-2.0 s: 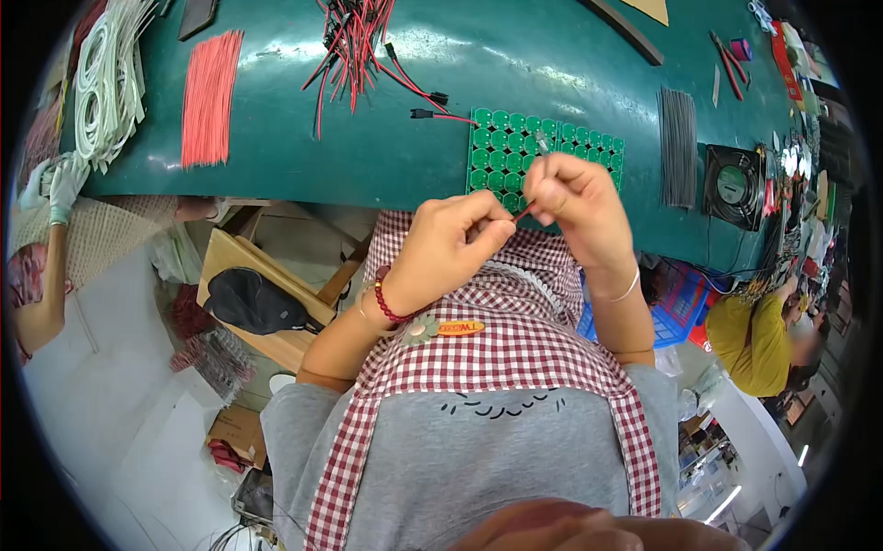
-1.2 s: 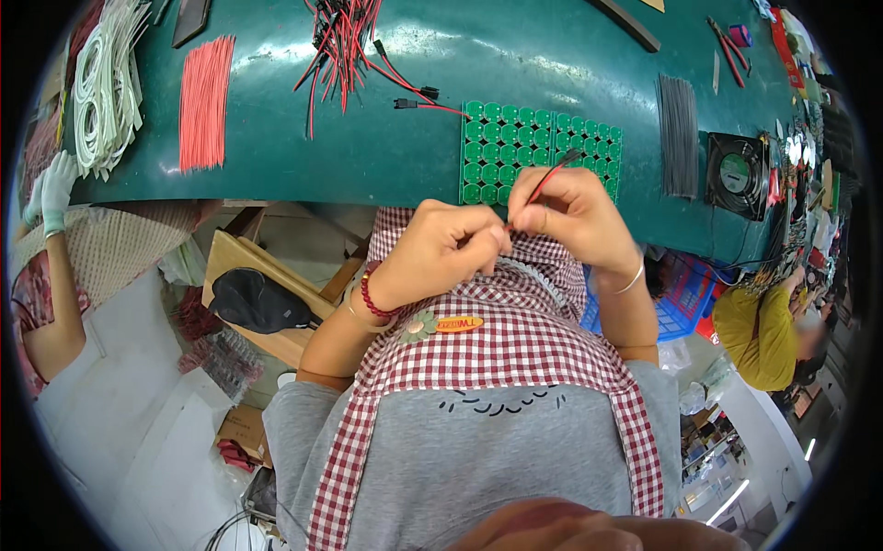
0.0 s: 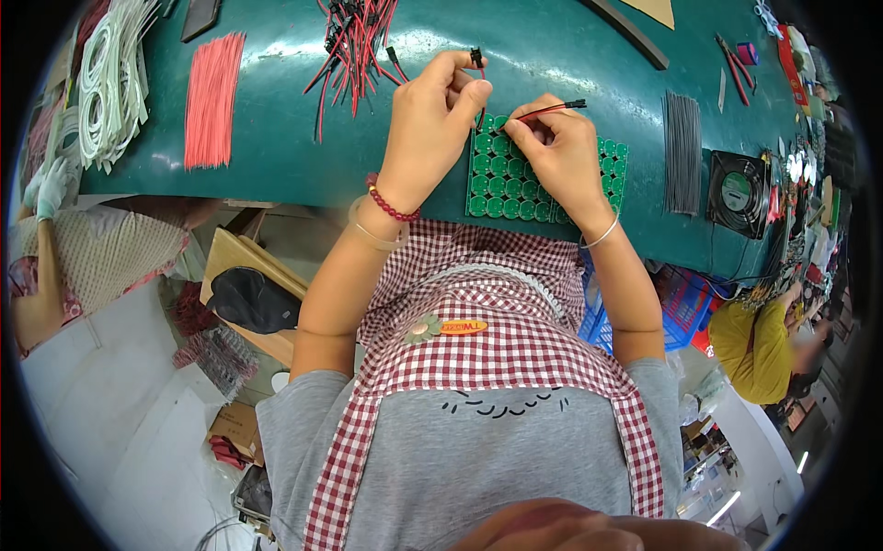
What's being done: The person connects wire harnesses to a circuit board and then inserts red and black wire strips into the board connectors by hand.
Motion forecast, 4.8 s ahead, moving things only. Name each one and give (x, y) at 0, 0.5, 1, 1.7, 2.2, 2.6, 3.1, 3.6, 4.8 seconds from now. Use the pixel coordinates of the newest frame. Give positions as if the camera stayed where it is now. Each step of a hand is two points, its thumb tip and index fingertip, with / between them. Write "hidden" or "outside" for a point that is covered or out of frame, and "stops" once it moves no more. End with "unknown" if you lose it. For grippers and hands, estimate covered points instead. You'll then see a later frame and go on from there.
red-black wire harness: (483, 85) (465, 90) stops
red-black wire harness: hidden hidden hidden (426, 90) (474, 148) (516, 200) (580, 130) (568, 117) (551, 110)
red-black wire harness: (402, 72) (402, 72) (402, 72) (402, 72) (402, 72) (402, 72) (413, 87) (389, 123) (435, 152)
left hand: (489, 84)/(478, 60) (469, 112)/(448, 78) (464, 116)/(441, 81) (422, 93)/(424, 85) (475, 135)/(474, 97) (523, 177)/(523, 146) (392, 48)/(378, 32) (386, 65)/(377, 53) (449, 100)/(433, 78)
right hand: (511, 127)/(515, 124) (512, 128)/(517, 125) (510, 132)/(514, 128) (506, 127)/(515, 126) (491, 188)/(490, 178) (499, 223)/(495, 221) (549, 134)/(546, 128) (538, 127)/(538, 127) (526, 130)/(534, 126)

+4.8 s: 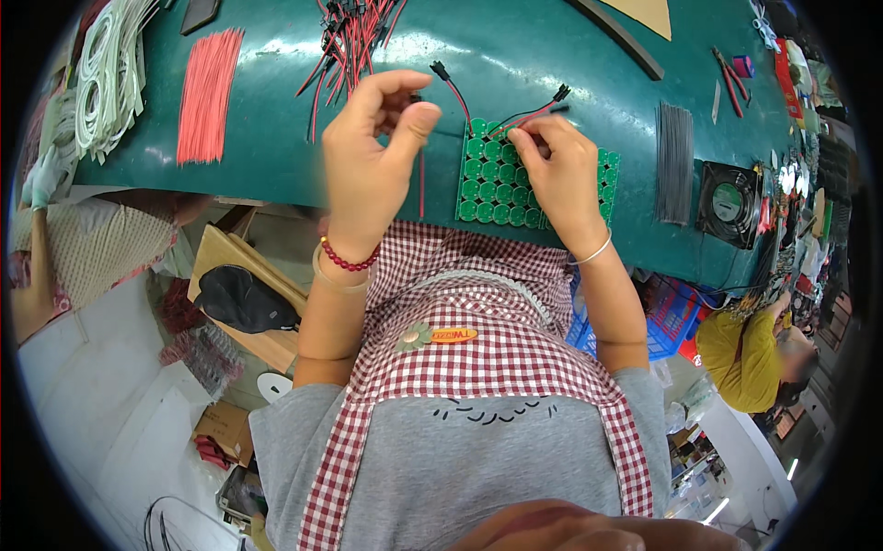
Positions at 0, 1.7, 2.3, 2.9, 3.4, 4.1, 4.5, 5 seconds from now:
red-black wire harness: (421, 154) (565, 131) (554, 138) (539, 120) stops
red-black wire harness: hidden (348, 88) (419, 75) (477, 119) (538, 201) (583, 138) (574, 122) (568, 118)
left hand: (437, 103)/(422, 81) (369, 79)/(357, 91) (428, 121)/(419, 108) (493, 164)/(479, 155) (517, 226)/(509, 218) (355, 79)/(334, 91) (376, 89)/(346, 89) (380, 96)/(348, 97)
right hand: (514, 135)/(522, 132) (539, 133)/(535, 131) (535, 135)/(538, 130) (522, 133)/(532, 134) (507, 249)/(496, 238) (542, 141)/(543, 136) stops

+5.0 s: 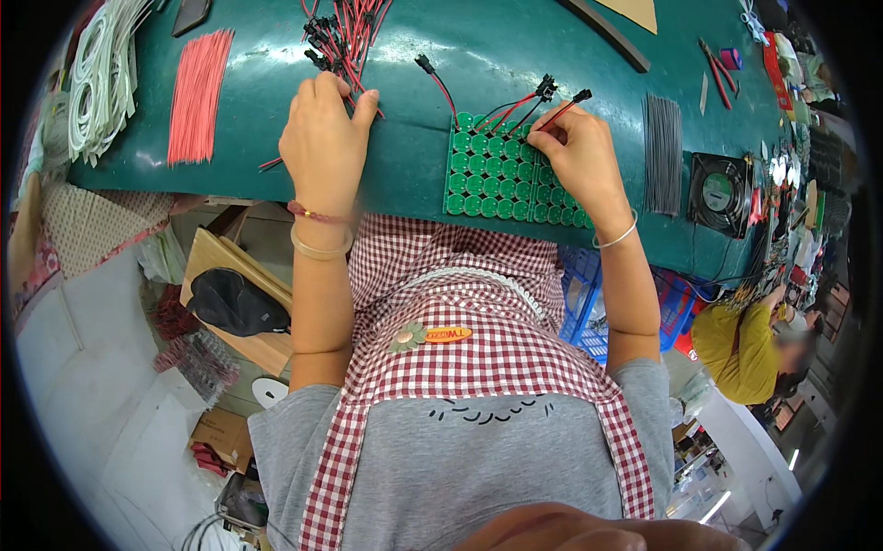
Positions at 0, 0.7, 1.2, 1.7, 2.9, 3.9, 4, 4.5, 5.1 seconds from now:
red-black wire harness: hidden (335, 92) (392, 132) (520, 164) (584, 124) (577, 132) (576, 132) (576, 132) (576, 139)
red-black wire harness: hidden hidden hidden hidden (444, 131) (454, 138) (456, 137) (457, 140) (485, 150)
left hand: (371, 94)/(339, 94) (340, 85)/(329, 95) (395, 187)/(390, 193) (468, 188)/(467, 193) (445, 185)/(445, 187) (453, 188)/(452, 190) (456, 187)/(452, 190) (456, 189)/(454, 193) (477, 197)/(472, 204)
right hand: (533, 135)/(539, 132) (562, 174)/(569, 175) (391, 140)/(389, 163) (504, 168)/(492, 173) (560, 138)/(565, 141) (555, 140)/(561, 141) (555, 139)/(561, 140) (554, 141)/(564, 144) (555, 143)/(565, 148)

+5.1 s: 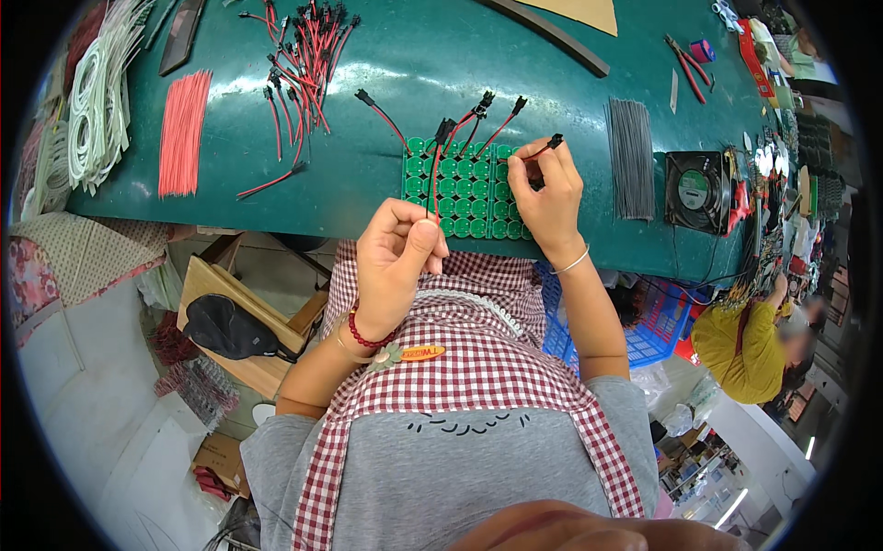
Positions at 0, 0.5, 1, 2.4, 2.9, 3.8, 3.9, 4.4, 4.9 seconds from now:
red-black wire harness: (535, 153) (528, 122) (519, 125) stops
red-black wire harness: (435, 172) (476, 182) (517, 229) (544, 162) (543, 133) (534, 128) stops
red-black wire harness: (275, 182) (275, 182) (275, 182) (432, 177) (461, 162) (569, 154) (568, 154) (557, 156) (562, 166)
red-black wire harness: hidden hidden hidden hidden hidden (308, 83) (303, 86) (309, 118) (373, 130)
left hand: (428, 219)/(428, 225) (458, 228)/(457, 230) (470, 244)/(463, 244) (441, 189)/(429, 194) (468, 178)/(455, 176) (330, 87)/(310, 91) (322, 85)/(305, 95) (310, 90)/(308, 99) (369, 129)/(363, 125)
right hand: (515, 159)/(524, 163) (509, 155)/(521, 156) (482, 239)/(485, 228) (528, 160)/(535, 161) (513, 156)/(527, 154) (548, 158)/(547, 157) (548, 158)/(548, 157) (547, 159)/(551, 159) (548, 167)/(552, 167)

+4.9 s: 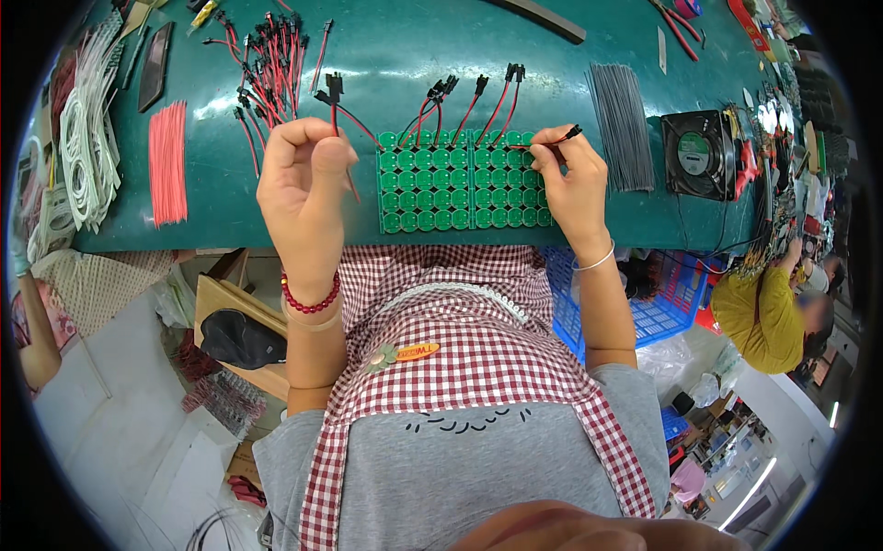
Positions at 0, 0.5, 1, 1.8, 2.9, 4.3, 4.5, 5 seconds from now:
red-black wire harness: (549, 143) (533, 131) (525, 138) (527, 108) stops
red-black wire harness: (337, 135) (354, 144) (398, 145) (496, 186) (571, 131) (558, 127) (555, 125) (530, 111)
red-black wire harness: hidden hidden hidden hidden (264, 112) (292, 118) (293, 119) (399, 102)
left hand: (331, 135)/(328, 131) (350, 143)/(342, 139) (401, 156)/(394, 132) (489, 202)/(475, 194) (273, 111)/(269, 128) (285, 126)/(293, 135) (284, 125)/(292, 136) (391, 164)/(392, 176)
right hand: (536, 145)/(541, 145) (538, 130)/(538, 126) (528, 145)/(532, 140) (478, 231)/(478, 219) (545, 140)/(545, 138) (546, 139)/(553, 138) (548, 139)/(556, 136) (542, 147)/(552, 149)

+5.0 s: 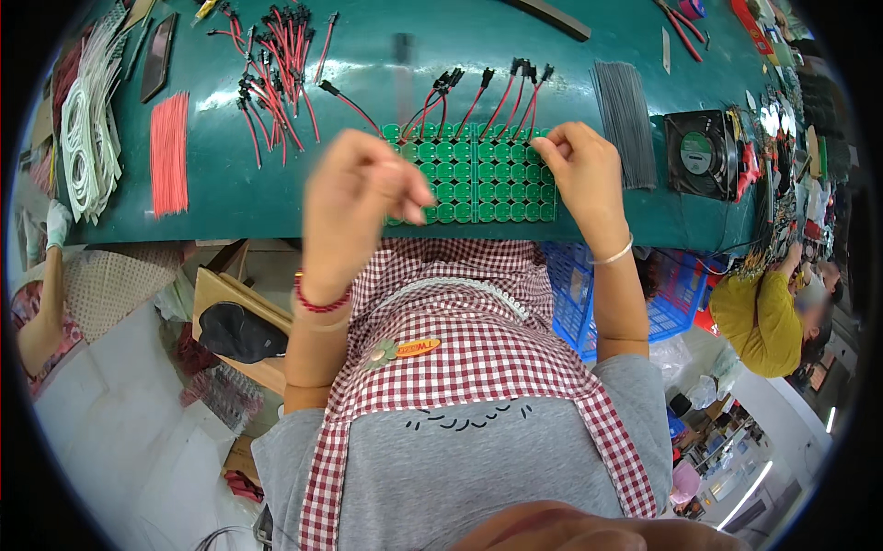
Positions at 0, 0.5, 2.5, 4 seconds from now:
red-black wire harness: (403, 94) (526, 201) (569, 132) (571, 110)
left hand: (394, 156)/(395, 168) (482, 220)/(478, 220) (294, 100)/(295, 108) (182, 139)/(179, 143)
right hand: (545, 143)/(555, 144) (499, 213)/(499, 208) (556, 139)/(563, 137) (629, 137)/(633, 143)

